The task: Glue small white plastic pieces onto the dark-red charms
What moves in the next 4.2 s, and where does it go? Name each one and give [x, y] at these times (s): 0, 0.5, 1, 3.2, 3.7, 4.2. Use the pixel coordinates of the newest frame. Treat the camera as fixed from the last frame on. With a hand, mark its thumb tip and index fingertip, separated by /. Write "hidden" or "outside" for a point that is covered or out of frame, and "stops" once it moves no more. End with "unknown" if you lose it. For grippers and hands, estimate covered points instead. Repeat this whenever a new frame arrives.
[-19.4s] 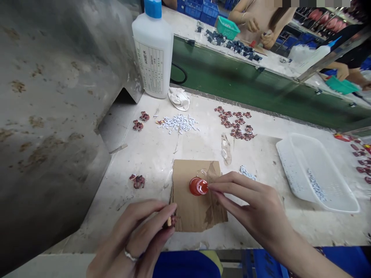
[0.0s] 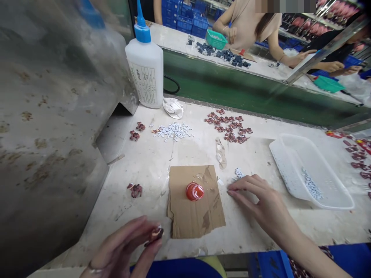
small white plastic piece: [228, 190] [207, 193] [201, 190] hidden hidden hidden
right hand: [232, 191]/[230, 192] [215, 196]/[207, 197] [213, 196]/[202, 194] [239, 179]/[235, 180] [218, 194]/[212, 198] [213, 194]/[204, 197]

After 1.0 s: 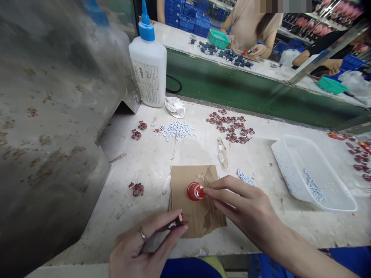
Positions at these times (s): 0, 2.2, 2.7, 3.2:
right hand: [215, 196]/[204, 194] [241, 180]/[237, 180] [220, 194]/[215, 198] [215, 194]/[206, 196]

